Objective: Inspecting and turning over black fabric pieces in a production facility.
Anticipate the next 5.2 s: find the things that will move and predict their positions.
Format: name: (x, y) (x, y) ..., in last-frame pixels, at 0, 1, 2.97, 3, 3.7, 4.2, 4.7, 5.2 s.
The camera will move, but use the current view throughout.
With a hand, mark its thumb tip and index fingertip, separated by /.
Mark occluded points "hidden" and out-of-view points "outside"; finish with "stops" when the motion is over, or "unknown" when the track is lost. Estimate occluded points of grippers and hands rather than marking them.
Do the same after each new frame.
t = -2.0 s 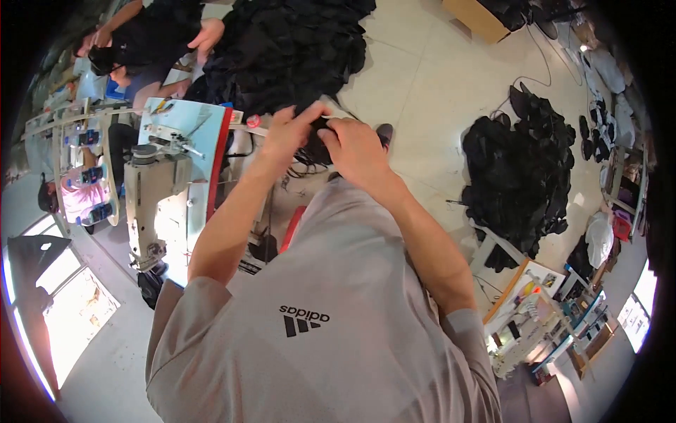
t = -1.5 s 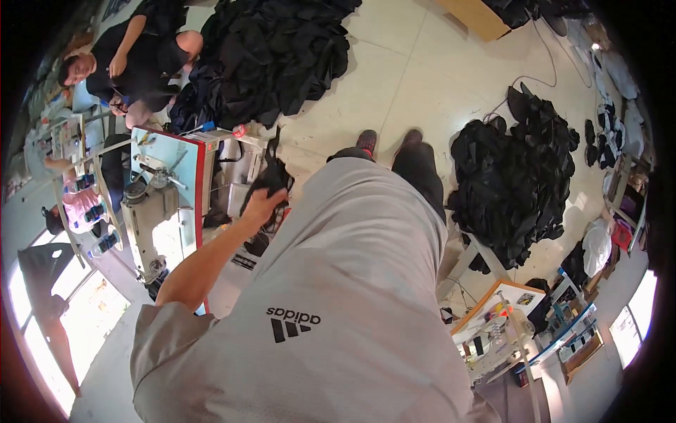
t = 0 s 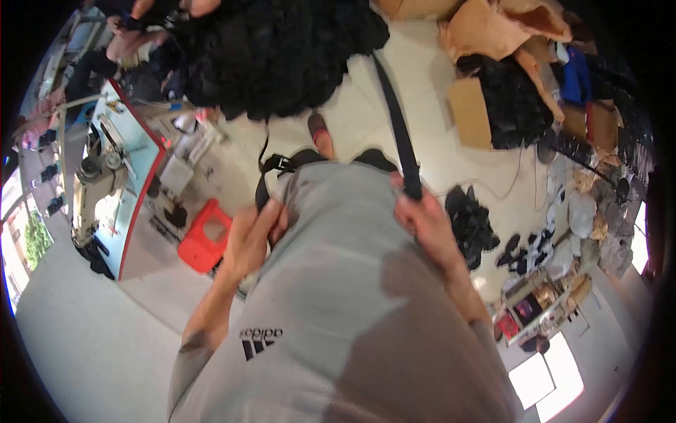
black waist pouch with buckle strap: (277, 167) (400, 76) (387, 106) (390, 100) (374, 36) (358, 60) (343, 64) (348, 70)
left hand: (274, 199)/(279, 231) (446, 60)/(419, 74) (330, 113)/(329, 118) (333, 104)/(332, 112) (346, 23)/(341, 30) (301, 70)/(302, 75) (243, 78)/(243, 98) (255, 64)/(241, 102)
right hand: (404, 193)/(393, 191) (467, 38)/(445, 41) outside/(391, 2) outside/(394, 4) outside outside (310, 13)/(301, 16) (319, 24)/(316, 18)

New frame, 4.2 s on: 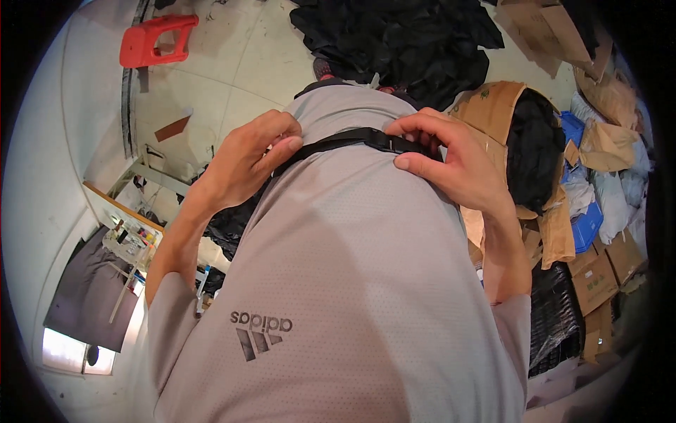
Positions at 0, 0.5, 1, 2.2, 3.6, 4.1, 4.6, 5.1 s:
black waist pouch with buckle strap: (359, 136) (350, 123) (346, 129) (363, 161) stops
left hand: (296, 139)/(293, 138) (268, 81)/(248, 91) (292, 80)/(241, 97) (278, 217)/(283, 213) (372, 226)/(375, 229) (374, 215)/(383, 210) (292, 204)/(296, 203) (266, 160)/(265, 170)
right hand: (403, 165)/(397, 137) (355, 141)/(361, 117) (351, 141)/(367, 126) (418, 232)/(418, 231) (404, 89)/(406, 93) (392, 108)/(399, 115) (393, 157)/(400, 157) (376, 140)/(379, 146)

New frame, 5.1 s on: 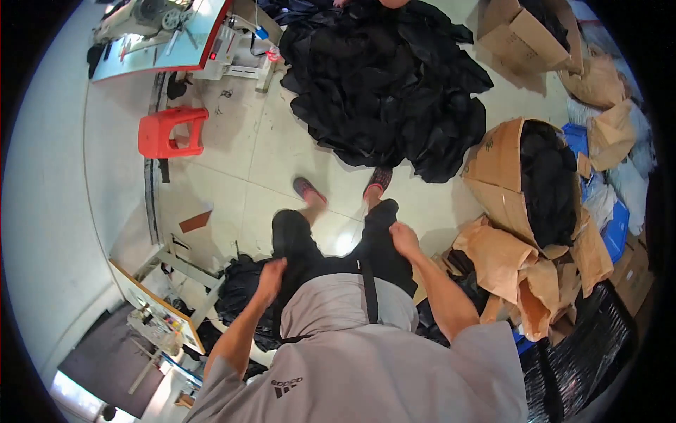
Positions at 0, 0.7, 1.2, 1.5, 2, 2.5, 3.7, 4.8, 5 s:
black fabric piece: hidden (359, 54) (345, 108) (347, 115) (373, 130) (376, 156) (378, 156) (378, 156) hidden
black fabric piece: hidden hidden hidden hidden hidden hidden (368, 69) (413, 152) (397, 165)
left hand: (282, 261)/(283, 271) (360, 70)/(355, 58) (343, 121)/(341, 113) (336, 102)/(337, 99) (365, 119)/(369, 123) (357, 126)/(361, 130) (372, 58)/(367, 57) (393, 105)/(407, 111) (381, 130)/(392, 129)
right hand: (390, 228)/(394, 233) (367, 173)/(365, 171) (364, 129)/(370, 124) (375, 130)/(375, 134) (401, 144)/(395, 128) (392, 191)/(392, 184) (362, 172)/(367, 172) (422, 219)/(435, 203) (414, 222)/(420, 210)

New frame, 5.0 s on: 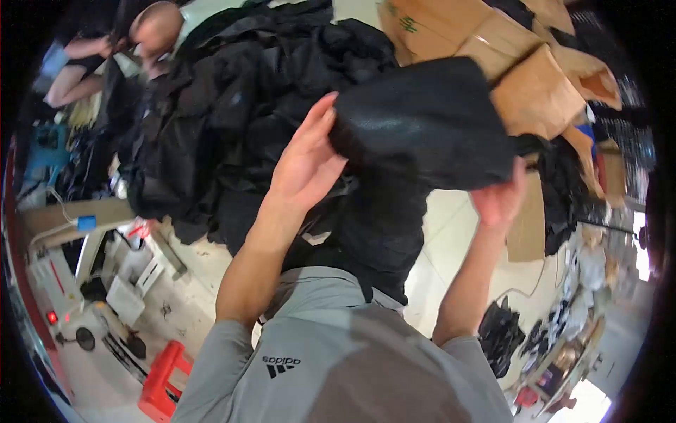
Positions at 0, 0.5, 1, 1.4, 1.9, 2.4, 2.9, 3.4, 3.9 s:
black fabric piece: (423, 122) (408, 162) (403, 150) (403, 150) (403, 150) hidden hidden hidden hidden
black fabric piece: hidden hidden (239, 90) (260, 113) (272, 159) (367, 89) (407, 152) (401, 154) (401, 154)
black fabric piece: hidden hidden hidden hidden hidden hidden hidden (158, 129) (247, 206)
left hand: (327, 110)/(337, 90) (344, 166)/(347, 157) (237, 85)/(230, 92) (265, 116)/(252, 123) (241, 170)/(244, 157) (184, 74)/(223, 30) (341, 135)/(352, 136) (183, 122)/(167, 122) (214, 224)/(202, 208)
right hand: (519, 165)/(504, 142) (459, 175)/(445, 169) (483, 198)/(486, 193) (287, 253)/(282, 242) (282, 194)/(263, 172) (545, 117)/(529, 80) (465, 178)/(458, 172) (479, 203)/(476, 197) (299, 176)/(298, 173)

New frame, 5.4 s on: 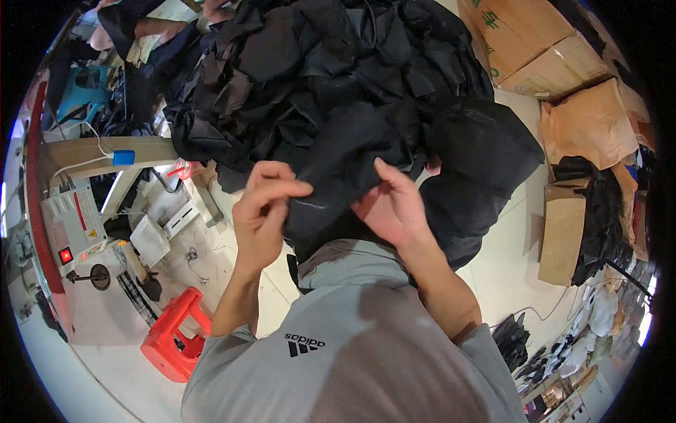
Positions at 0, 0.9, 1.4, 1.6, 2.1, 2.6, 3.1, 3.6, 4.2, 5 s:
black fabric piece: (338, 169) (552, 124) (495, 154) (498, 150) (498, 150) (498, 150) hidden hidden hidden hidden
black fabric piece: hidden hidden hidden (323, 41) (386, 90) (385, 160) (577, 131) (505, 156) (498, 152) (498, 152)
black fabric piece: hidden hidden hidden hidden hidden hidden hidden hidden (276, 56) (364, 163)
left hand: (287, 194)/(299, 182) (408, 69)/(455, 41) (424, 133)/(423, 134) (348, 61)/(332, 59) (381, 132)/(378, 117) (341, 173)/(341, 141) (357, 41)/(415, 13) (437, 117)/(450, 119) (296, 75)/(279, 61) (287, 188)/(299, 168)
right hand: (382, 160)/(360, 153) (601, 188)/(598, 152) (533, 191)/(524, 177) (532, 203)/(526, 193) (400, 162)/(350, 161) (412, 166)/(401, 144) (619, 209)/(616, 176) (543, 178)/(536, 167) (541, 211)/(547, 208) (415, 137)/(374, 135)

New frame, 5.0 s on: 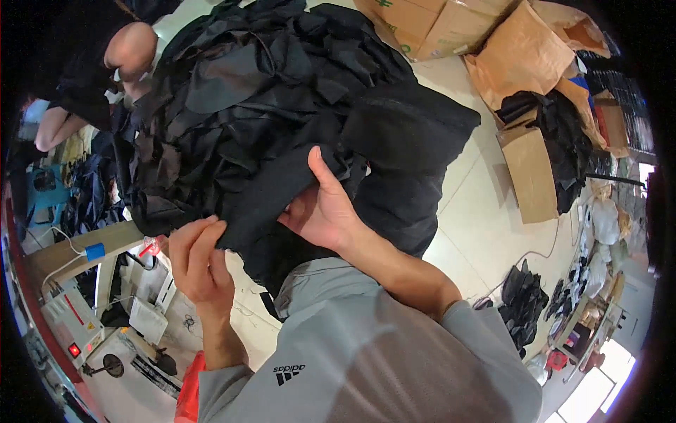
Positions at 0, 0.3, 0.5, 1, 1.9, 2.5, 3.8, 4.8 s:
black fabric piece: (275, 196) (272, 202) (309, 156) (430, 120) (401, 122) (401, 122) hidden hidden
black fabric piece: hidden hidden hidden hidden (231, 73) (195, 289) (329, 133) (415, 83)
left hand: (218, 242)/(218, 223) (219, 228)/(217, 214) (208, 193)/(266, 165) (334, 92)/(357, 89) (221, 82)/(217, 88) (173, 258)/(185, 237) (210, 161)/(225, 140) (276, 63)/(329, 50)
right hand: (318, 151)/(283, 164) (299, 165)/(287, 166) (306, 157)/(294, 135) (510, 138)/(490, 125) (364, 207)/(375, 183) (250, 250)/(208, 189) (440, 135)/(424, 101) (526, 107)/(516, 82)

